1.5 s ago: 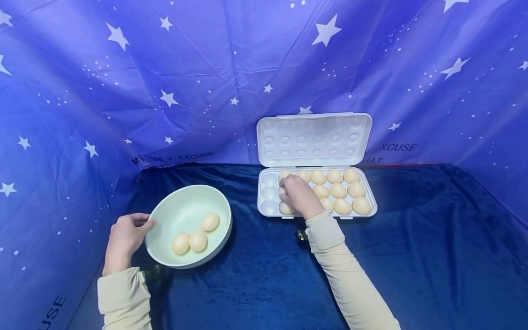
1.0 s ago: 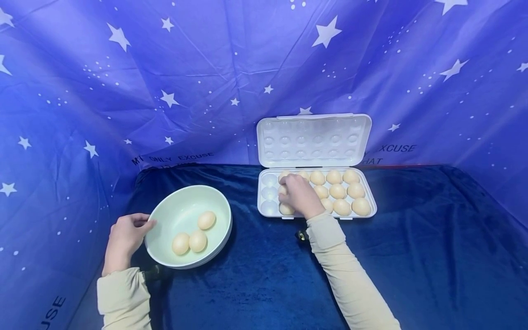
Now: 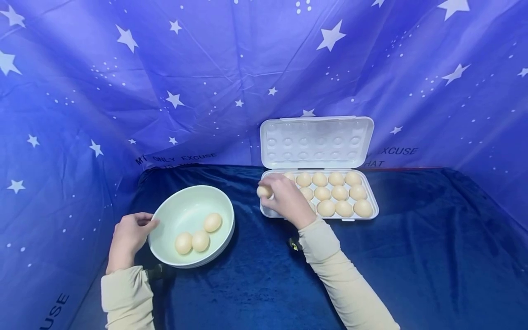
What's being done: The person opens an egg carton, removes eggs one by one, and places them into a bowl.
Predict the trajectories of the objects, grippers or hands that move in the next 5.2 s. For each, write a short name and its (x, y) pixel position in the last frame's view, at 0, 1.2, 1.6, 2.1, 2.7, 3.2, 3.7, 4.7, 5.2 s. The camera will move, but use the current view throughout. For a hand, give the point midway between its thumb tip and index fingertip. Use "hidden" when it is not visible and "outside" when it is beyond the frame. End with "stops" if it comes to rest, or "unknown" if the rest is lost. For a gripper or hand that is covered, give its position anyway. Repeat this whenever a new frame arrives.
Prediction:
light brown egg: (265, 192) (222, 214) (219, 223) (216, 231) (215, 234) stops
right hand: (268, 192) (224, 218) (224, 228) (218, 234) (219, 232) (224, 217) (245, 197) (280, 178) (288, 177)

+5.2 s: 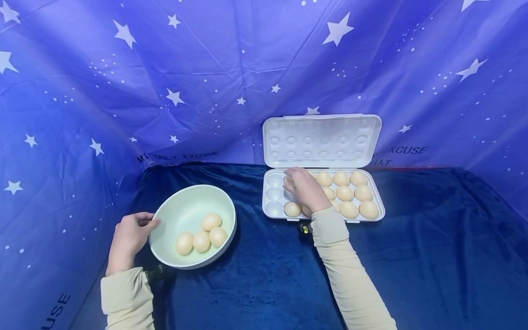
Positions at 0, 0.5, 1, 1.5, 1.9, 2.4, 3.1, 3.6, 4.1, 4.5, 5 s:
light brown egg: (290, 180) (290, 179) (290, 177) (292, 172) (287, 171) (278, 174) (238, 194) (221, 213) (210, 227) (191, 224) (191, 224)
right hand: (291, 177) (296, 178) (296, 175) (295, 171) (292, 170) (283, 172) (244, 193) (224, 213) (225, 224) (224, 224) (248, 212)

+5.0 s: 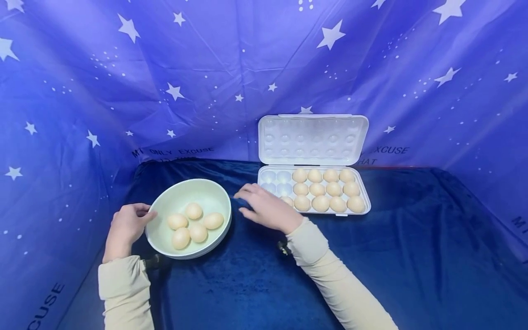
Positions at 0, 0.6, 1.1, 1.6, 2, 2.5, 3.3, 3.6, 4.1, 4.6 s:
light brown egg: (286, 203) (284, 203) (283, 200) (276, 193) (259, 193) (234, 194) (215, 209) stops
right hand: (244, 204) (292, 206) (287, 201) (279, 195) (262, 196) (235, 196) (220, 210) (219, 210) (223, 203) (273, 191)

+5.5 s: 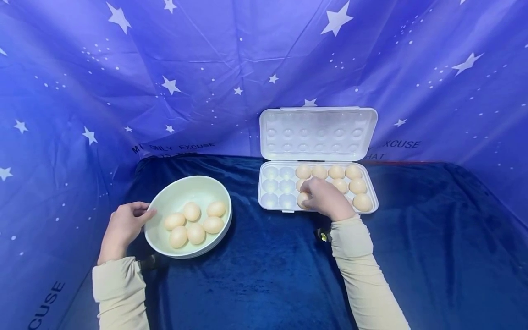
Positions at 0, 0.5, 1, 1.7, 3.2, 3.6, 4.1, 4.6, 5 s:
light brown egg: (304, 200) (304, 196) (301, 192) (244, 203) (215, 223) (210, 234) stops
right hand: (315, 202) (309, 198) (305, 196) (248, 205) (217, 224) (219, 225) (243, 191) (298, 176) (305, 183)

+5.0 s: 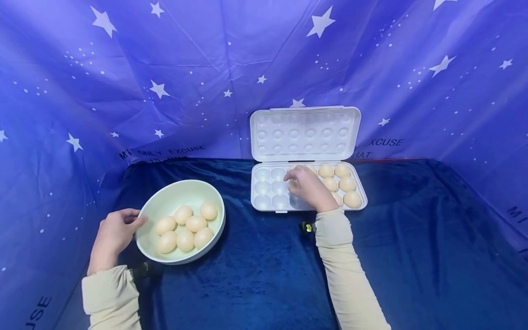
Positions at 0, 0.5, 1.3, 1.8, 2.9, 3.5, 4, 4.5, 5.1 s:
light brown egg: (294, 186) (294, 186) (293, 178) (281, 178) (217, 202) (208, 216) (209, 223) stops
right hand: (296, 183) (298, 186) (296, 178) (284, 177) (217, 202) (211, 217) (212, 222) (215, 219) (247, 193)

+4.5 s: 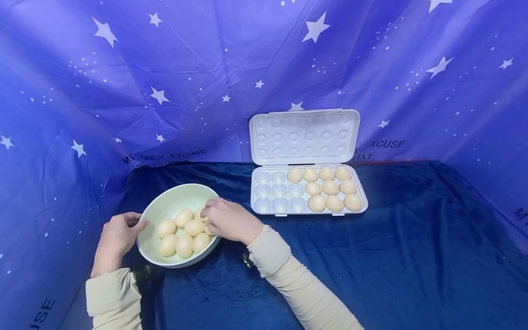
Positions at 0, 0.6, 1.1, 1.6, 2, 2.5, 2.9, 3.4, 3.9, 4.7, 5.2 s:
light brown egg: (295, 175) (295, 175) (293, 176) (292, 177) (292, 176) (292, 175) (291, 176) (291, 176) (288, 171) (251, 174) (224, 192)
right hand: (214, 222) (246, 196) (276, 182) (292, 178) (297, 177) (300, 176) (299, 175) (298, 175) (294, 171) (256, 175) (226, 194)

